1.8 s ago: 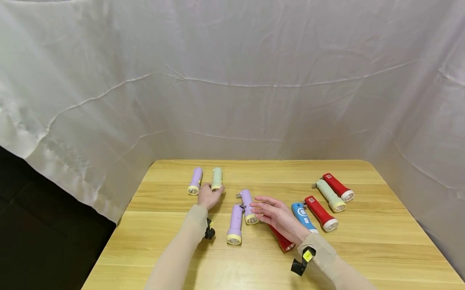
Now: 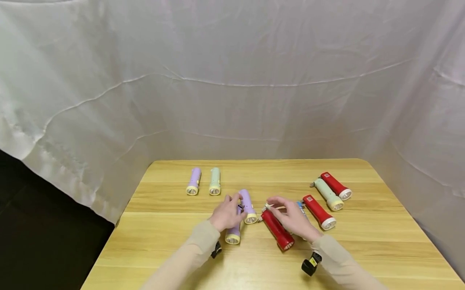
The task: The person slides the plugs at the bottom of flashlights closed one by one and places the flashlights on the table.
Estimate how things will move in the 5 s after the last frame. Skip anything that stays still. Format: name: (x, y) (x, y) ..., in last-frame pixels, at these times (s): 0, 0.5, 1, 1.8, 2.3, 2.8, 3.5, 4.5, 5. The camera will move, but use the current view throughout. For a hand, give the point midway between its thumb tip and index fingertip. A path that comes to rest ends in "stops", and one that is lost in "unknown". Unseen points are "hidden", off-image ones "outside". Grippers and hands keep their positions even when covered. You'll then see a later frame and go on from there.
purple flashlight with yellow head: (235, 224) (235, 225) (236, 226) (237, 223) (233, 221) (232, 220) (231, 209) (244, 200) (246, 200)
left hand: (247, 206) (246, 210) (248, 211) (241, 218) (234, 221) (233, 216) (234, 206) (248, 197) (252, 201)
right hand: (269, 205) (271, 207) (272, 208) (272, 208) (270, 208) (268, 209) (269, 208) (268, 193) (263, 190)

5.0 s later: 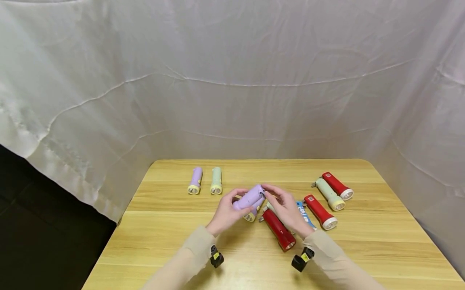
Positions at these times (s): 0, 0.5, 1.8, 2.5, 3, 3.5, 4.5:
right hand: (264, 189) (263, 190) (258, 189) (254, 191) (256, 191) stops

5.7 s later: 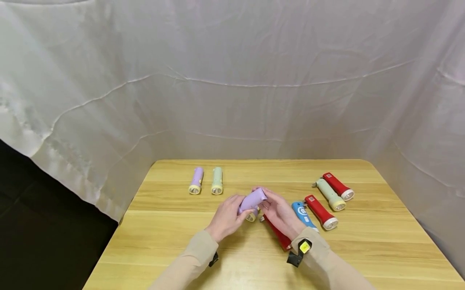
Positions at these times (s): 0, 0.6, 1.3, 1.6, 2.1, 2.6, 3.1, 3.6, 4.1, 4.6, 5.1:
purple flashlight with yellow head: (251, 201) (252, 201) (253, 201) (253, 202) (254, 204) (254, 207) (256, 206) (256, 200) (248, 181) (243, 179) (242, 181)
left hand: (252, 205) (252, 205) (255, 205) (255, 207) (255, 213) (255, 219) (258, 220) (259, 211) (254, 192) (247, 188) (246, 189)
right hand: (261, 189) (262, 189) (263, 189) (263, 189) (265, 189) (261, 190) (266, 188) (278, 191) (283, 195) (279, 197) (278, 199)

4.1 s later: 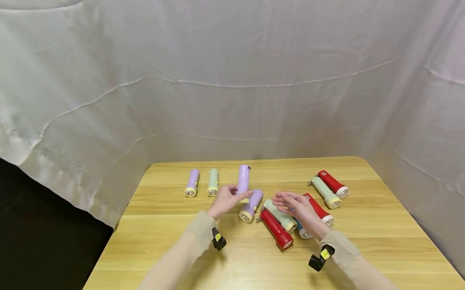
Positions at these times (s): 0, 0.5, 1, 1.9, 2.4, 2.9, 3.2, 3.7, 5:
left hand: (250, 193) (243, 189) (242, 190) (242, 192) (241, 189) (241, 188) (241, 190) (240, 196) (258, 210)
right hand: (279, 195) (274, 196) (274, 199) (274, 204) (275, 205) (273, 206) (272, 206) (272, 207) (269, 218)

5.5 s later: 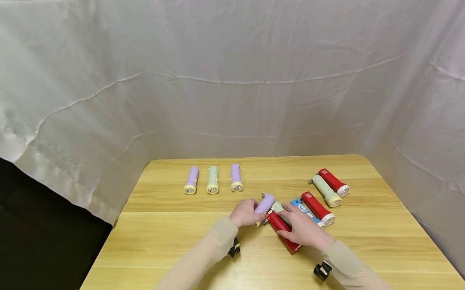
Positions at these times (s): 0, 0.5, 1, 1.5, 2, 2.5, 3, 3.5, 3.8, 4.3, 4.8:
purple flashlight with yellow head: (263, 209) (260, 208) (257, 203) (250, 203) (249, 206) (246, 204) stops
left hand: (263, 213) (263, 211) (259, 205) (252, 204) (252, 209) (254, 202) (253, 208) (252, 206) (252, 205) stops
right hand: (278, 222) (278, 217) (277, 205) (270, 197) (258, 197) (257, 196) (257, 197) (257, 196) stops

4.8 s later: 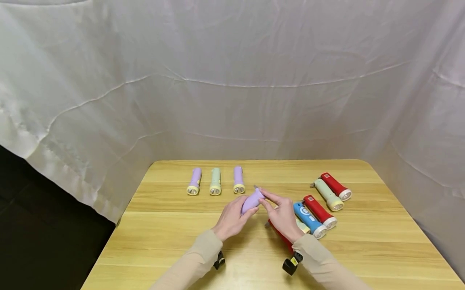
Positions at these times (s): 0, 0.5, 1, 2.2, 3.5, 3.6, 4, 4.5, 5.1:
purple flashlight with yellow head: (251, 202) (249, 201) (251, 202) (250, 203) (256, 206) (257, 207) (259, 210) (260, 212) (263, 207)
left hand: (256, 204) (255, 202) (256, 204) (255, 205) (260, 210) (261, 212) (263, 216) (264, 214) (265, 208)
right hand: (260, 194) (261, 195) (261, 196) (259, 196) (267, 195) (268, 195) (270, 197) (272, 198) (278, 194)

